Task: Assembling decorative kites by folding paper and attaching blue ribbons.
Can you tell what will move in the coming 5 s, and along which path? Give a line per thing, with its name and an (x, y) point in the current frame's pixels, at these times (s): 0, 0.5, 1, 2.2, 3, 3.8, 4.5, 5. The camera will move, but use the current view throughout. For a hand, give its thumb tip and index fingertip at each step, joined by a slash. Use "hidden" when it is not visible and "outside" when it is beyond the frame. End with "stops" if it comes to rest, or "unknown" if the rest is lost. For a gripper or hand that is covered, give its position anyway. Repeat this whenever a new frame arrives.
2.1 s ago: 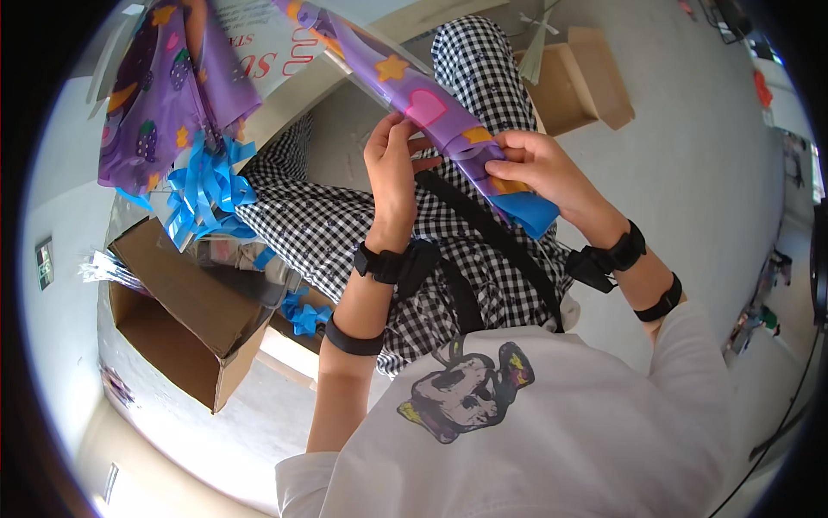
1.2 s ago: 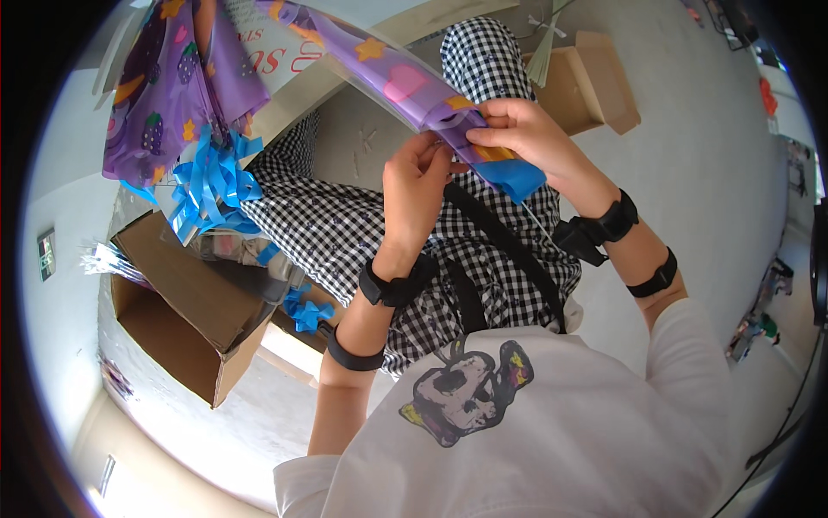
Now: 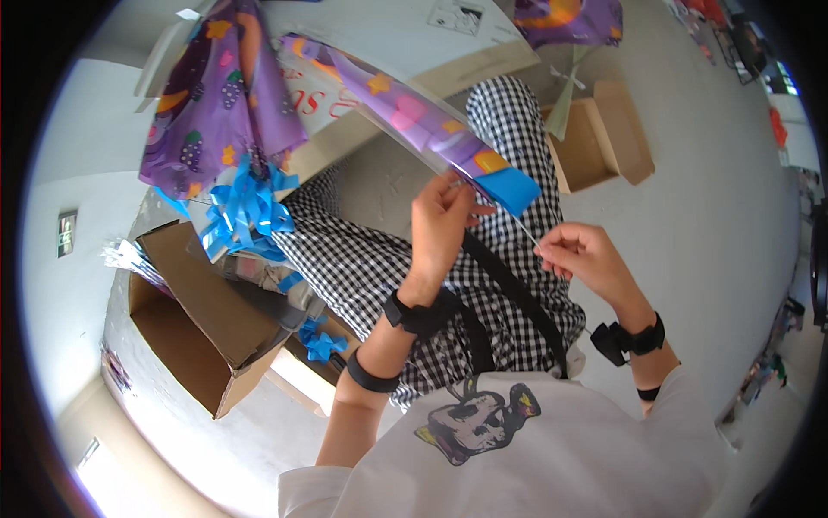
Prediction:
rolled purple kite: (408, 114) (419, 62) (395, 84) (371, 152) (373, 191) (371, 192) (388, 190) (404, 181)
clear plastic sleeve: (382, 104) (406, 64) (404, 103) (390, 195) (386, 230) (389, 231) (403, 230) (415, 221)
left hand: (468, 186)/(469, 170) (521, 195)/(516, 184) (533, 255)/(533, 246) (419, 266)/(420, 248) (440, 290)/(432, 282) (432, 284)/(423, 279) (425, 304)/(420, 297) (263, 359)/(266, 346)
right hand: (542, 249)/(539, 254) (558, 225)/(547, 221) (535, 217)/(527, 211) (462, 270)/(448, 265) (435, 266)/(428, 265) (427, 260)/(425, 239) (442, 229)/(433, 220) (454, 226)/(434, 224)

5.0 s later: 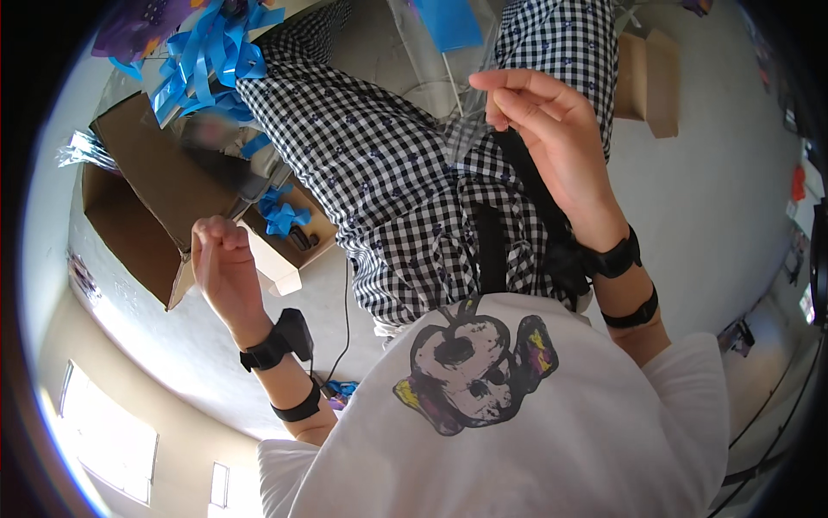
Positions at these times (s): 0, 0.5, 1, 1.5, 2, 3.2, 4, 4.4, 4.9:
rolled purple kite: (446, 16) (409, 9) outside (397, 6) (399, 5) (389, 2) outside outside (174, 182)
clear plastic sleeve: (446, 71) (416, 68) (420, 57) (402, 65) (407, 66) (397, 57) outside outside (166, 189)
left hand: (203, 249)/(207, 232) (309, 141)/(304, 135) (394, 127)/(403, 117) (392, 140)/(391, 123) (370, 147)/(373, 136) (367, 131)/(368, 138) (315, 4)/outside (216, 54)/(207, 21) (154, 195)/(154, 160)
right hand: (502, 93)/(474, 82) (490, 98)/(454, 88) (536, 104)/(499, 77) (501, 121)/(471, 110) (485, 129)/(488, 124) (471, 115)/(470, 81) (463, 221)/(446, 197) (413, 190)/(393, 145) (403, 121)/(379, 98)

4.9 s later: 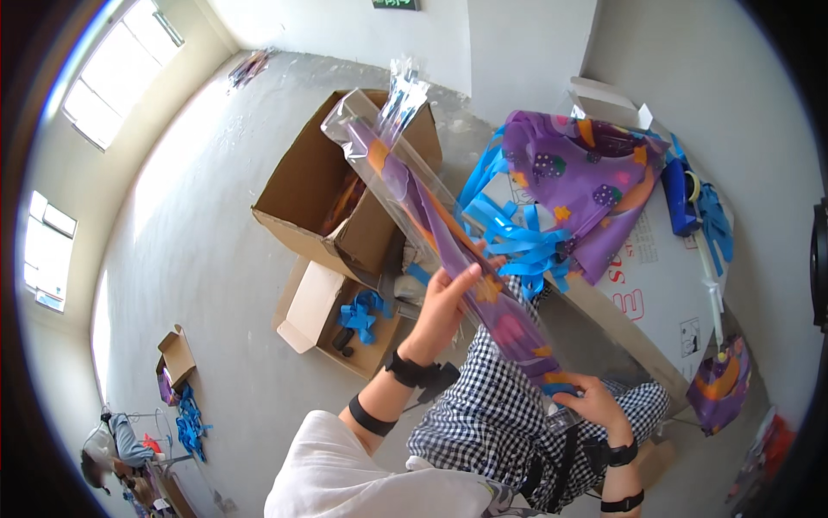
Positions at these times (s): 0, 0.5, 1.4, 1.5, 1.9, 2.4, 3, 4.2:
rolled purple kite: (463, 265) (484, 297) (512, 331) (508, 332) (467, 280) (356, 110) hidden hidden
clear plastic sleeve: (455, 256) (477, 289) (506, 330) (502, 331) (460, 275) (356, 110) hidden hidden
left hand: (477, 266)/(486, 249) (356, 203)/(375, 201) (486, 364)/(511, 319) (492, 341)/(505, 303) (465, 289)/(483, 284) (349, 124)/(360, 123) (559, 247)/(556, 218) (582, 180)/(573, 189)
right hand: (553, 399)/(552, 379) (601, 410)/(598, 399) (612, 349)/(615, 353) (612, 352)/(613, 351) (592, 341)/(595, 325) (663, 337)/(678, 309) (618, 394)/(636, 375) (596, 199)/(584, 199)

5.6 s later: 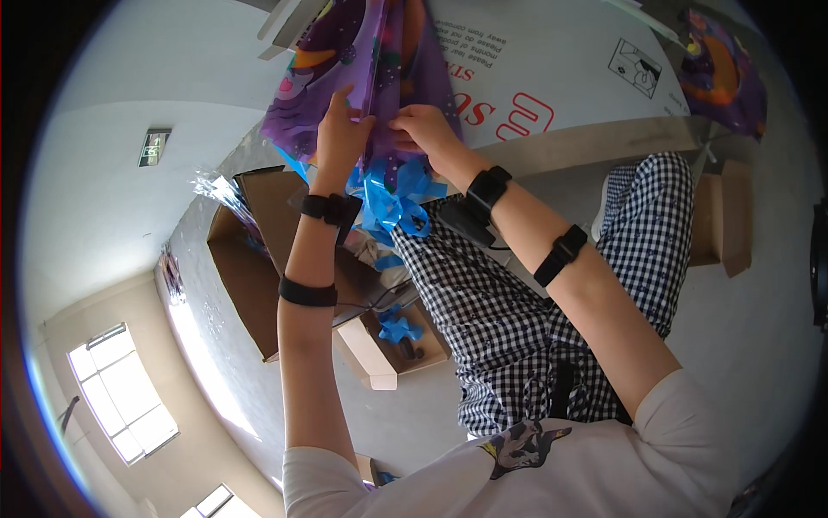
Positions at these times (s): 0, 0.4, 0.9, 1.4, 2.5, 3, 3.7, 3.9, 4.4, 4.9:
purple cartoon kite with blue tails: (408, 71) (445, 100) (576, 93) (737, 137) hidden hidden (486, 123) (498, 130) (556, 164) (538, 116)
left hand: (369, 113)/(355, 88) (327, 107)/(321, 89) (327, 100)/(320, 92) (385, 114)/(359, 84) (483, 154)/(475, 121) (496, 193)/(495, 166) (353, 198)/(359, 187) (383, 200)/(374, 184) (463, 235)/(459, 223) (457, 240)/(466, 237)
right hand: (390, 117)/(386, 121) (560, 106)/(554, 102) (793, 210)/(786, 185) unknown

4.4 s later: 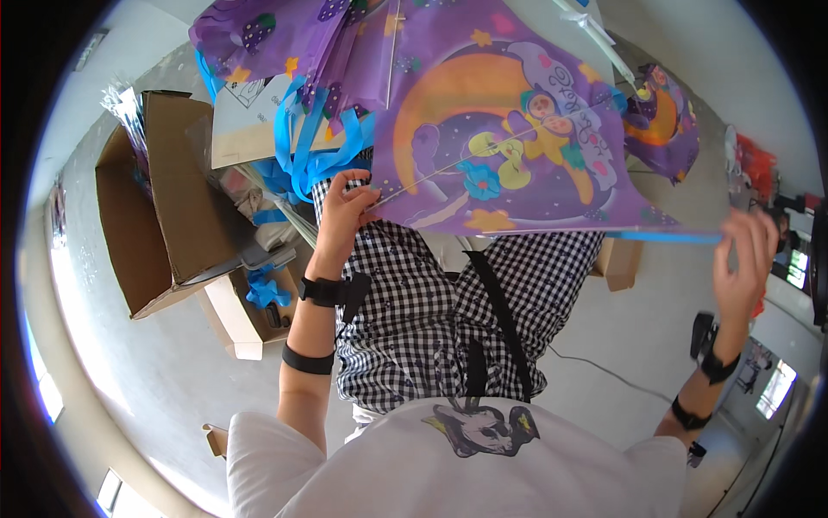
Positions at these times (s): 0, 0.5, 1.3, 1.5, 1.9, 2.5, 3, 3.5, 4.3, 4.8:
purple cartoon kite with blue tails: (498, 136) (485, 90) (466, 104) (468, 114) (473, 109) (471, 120) (474, 102) (464, 97) (649, 43) (523, 76)
left hand: (373, 189)/(370, 175) (367, 191)/(375, 192) (358, 186)/(356, 188) (355, 189)/(354, 193) (364, 193)/(367, 201) (364, 201)/(370, 195) (348, 180)/(349, 176) (324, 179)/(326, 169) outside (365, 74)/(370, 76)
right hand: (734, 234)/(733, 225) outside (432, 178)/(435, 139) (473, 173)/(474, 177) (433, 169)/(425, 183) (431, 177)/(428, 185) (427, 169)/(427, 173) (530, 133)/(525, 128) (717, 174)/(717, 160) (590, 135)/(587, 131)

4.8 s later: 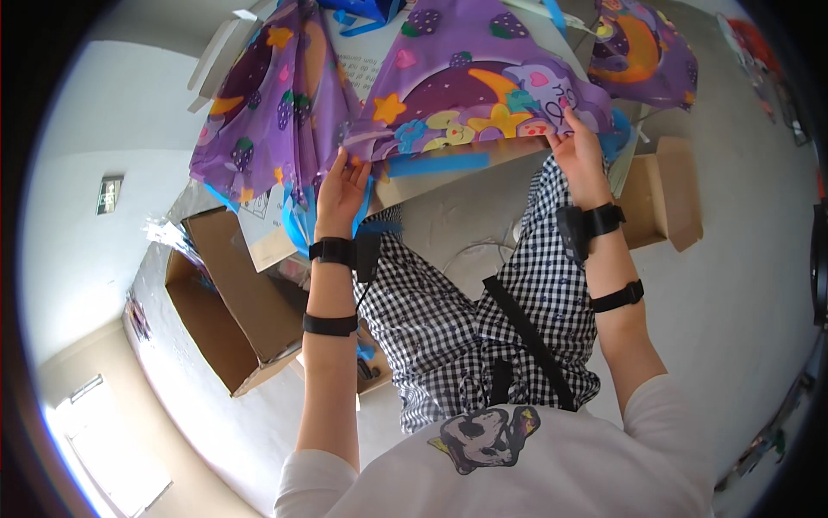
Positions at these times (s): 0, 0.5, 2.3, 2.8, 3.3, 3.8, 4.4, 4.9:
left hand: (341, 153)/(347, 153) (351, 152)/(357, 153) (378, 181)/(342, 163) (536, 142)/(547, 118) stops
right hand: (567, 107)/(564, 103) (538, 128)/(533, 129) (548, 158)/(581, 121) (590, 147)/(613, 132) (604, 150)/(560, 146) (639, 118)/(632, 109) (784, 168)/(781, 151) outside

